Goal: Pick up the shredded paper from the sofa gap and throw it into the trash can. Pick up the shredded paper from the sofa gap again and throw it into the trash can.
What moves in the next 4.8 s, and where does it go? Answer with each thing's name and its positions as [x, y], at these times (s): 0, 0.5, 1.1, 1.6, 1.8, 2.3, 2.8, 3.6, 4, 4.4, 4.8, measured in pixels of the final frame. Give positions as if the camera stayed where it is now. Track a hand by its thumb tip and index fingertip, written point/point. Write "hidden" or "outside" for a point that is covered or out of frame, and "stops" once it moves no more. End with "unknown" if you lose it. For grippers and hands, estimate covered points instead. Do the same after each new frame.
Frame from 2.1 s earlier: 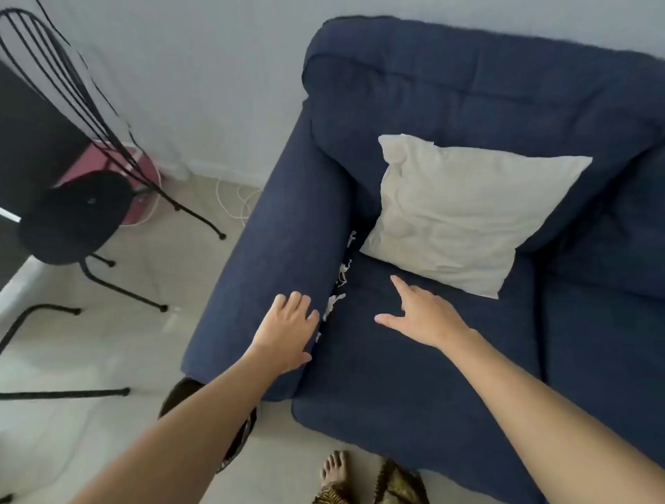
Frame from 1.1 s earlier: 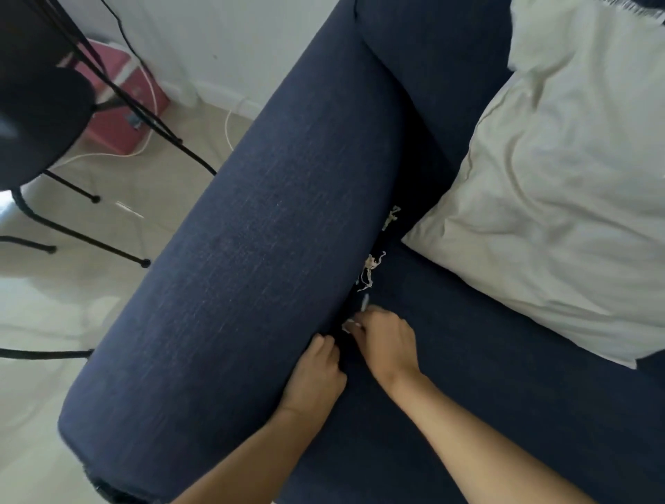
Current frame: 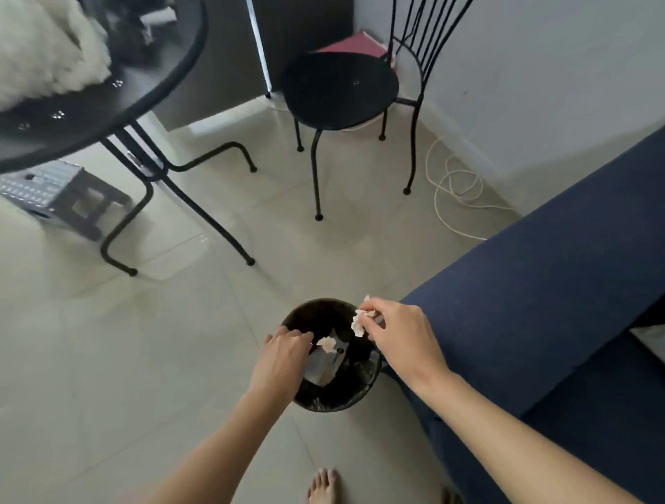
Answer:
crumpled white paper shred: [361, 321] [332, 343] hidden hidden hidden hidden hidden hidden hidden hidden hidden
stringy white paper shred: [581, 336] [581, 336] [581, 336] [581, 336] [581, 336] hidden hidden [515, 266] [325, 326] [312, 345] [310, 338]
white paper shred: [619, 305] [619, 305] [619, 305] [619, 305] [619, 305] [619, 305] [618, 307] [631, 243] [383, 289] [353, 325] [337, 337]
left hand: [300, 352]/[306, 355] [268, 353]/[269, 338] [382, 319]/[368, 276] [646, 370]/[637, 319] [641, 378]/[646, 342] [585, 348]/[607, 326] [584, 358]/[580, 345] [496, 264]/[506, 263] [313, 330]/[319, 316] [309, 356]/[312, 318] [300, 327]/[297, 293]
right hand: [361, 312]/[359, 310] [342, 333]/[343, 329] [416, 313]/[440, 259] outside outside [624, 311]/[621, 308] [636, 314]/[622, 318] [636, 240]/[623, 255] [388, 286]/[380, 294] [355, 324]/[357, 321] [359, 325]/[355, 284]

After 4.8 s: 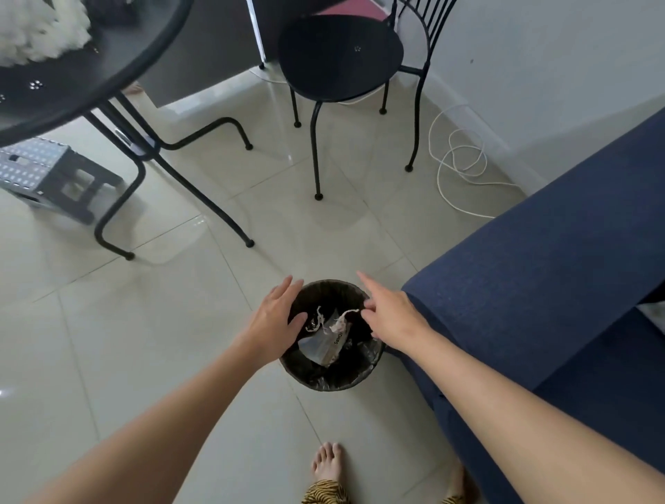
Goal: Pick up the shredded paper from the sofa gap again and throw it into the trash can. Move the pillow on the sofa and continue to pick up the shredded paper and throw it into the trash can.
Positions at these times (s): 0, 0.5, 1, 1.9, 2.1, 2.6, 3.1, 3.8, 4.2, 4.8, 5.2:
white pillow: [655, 315] [655, 315] [655, 315] outside outside outside outside stops
thin white paper shred: hidden hidden hidden hidden outside outside outside outside outside [483, 230] [333, 309]
crumpled white paper shred: hidden hidden hidden hidden outside outside outside outside outside [632, 242] [406, 287]
left hand: [304, 311]/[300, 276] [592, 274]/[541, 199] outside outside outside outside outside outside outside [499, 236]/[497, 246] [330, 312]/[337, 324]
right hand: [364, 307]/[359, 266] [627, 256]/outside outside outside outside outside outside outside outside [617, 244]/[609, 255] [407, 284]/[399, 285]

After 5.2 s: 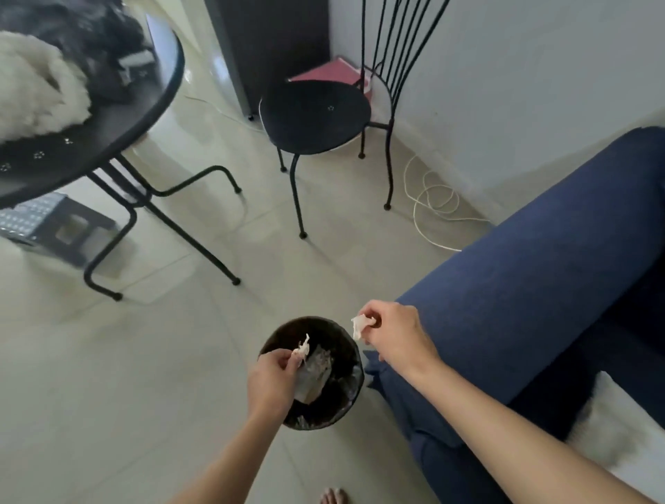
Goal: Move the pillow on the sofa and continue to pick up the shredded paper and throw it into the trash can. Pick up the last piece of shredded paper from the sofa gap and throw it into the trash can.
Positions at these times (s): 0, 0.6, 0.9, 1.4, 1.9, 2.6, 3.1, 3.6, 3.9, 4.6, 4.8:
thin white paper shred: [302, 347] [285, 360] [285, 360] [285, 360] hidden hidden hidden hidden hidden hidden hidden
crumpled white paper shred: [362, 325] [308, 353] [305, 352] hidden hidden hidden hidden hidden hidden hidden hidden
long white paper shred: outside outside outside outside outside outside outside outside outside [390, 298] [335, 329]
left hand: [298, 351]/[303, 362] [226, 386]/[216, 372] [231, 376]/[229, 368] [257, 358]/[250, 349] [486, 302]/[436, 249] outside outside outside outside [337, 324]/[301, 280] [291, 358]/[263, 318]
right hand: [363, 323]/[357, 323] [334, 361]/[326, 375] [316, 354]/[318, 357] [315, 360]/[324, 331] [496, 302]/[537, 258] outside outside outside outside [386, 298]/[384, 291] [330, 331]/[337, 328]

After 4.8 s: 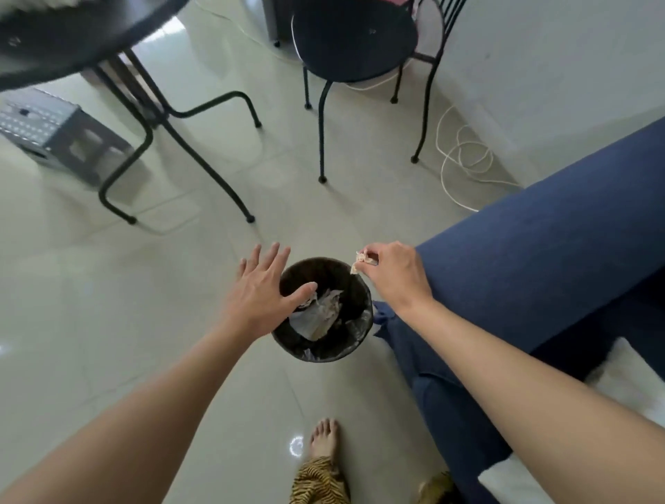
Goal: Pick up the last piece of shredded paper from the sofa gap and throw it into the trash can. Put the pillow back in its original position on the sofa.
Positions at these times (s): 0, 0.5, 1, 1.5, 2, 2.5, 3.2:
white pillow: [618, 400] [618, 400] [618, 400] [618, 400] [618, 400] [618, 400] outside
long white paper shred: [361, 261] [316, 282] [329, 309] [308, 313] hidden hidden hidden
left hand: [314, 282]/[286, 242] [279, 292]/[259, 260] [275, 296]/[256, 265] [276, 305]/[261, 274] [333, 276]/[304, 226] [664, 383]/[635, 297] outside/[656, 426]
right hand: [354, 262]/[361, 261] [327, 291]/[329, 298] [329, 295]/[324, 288] [340, 304]/[330, 292] [352, 258]/[362, 218] outside outside

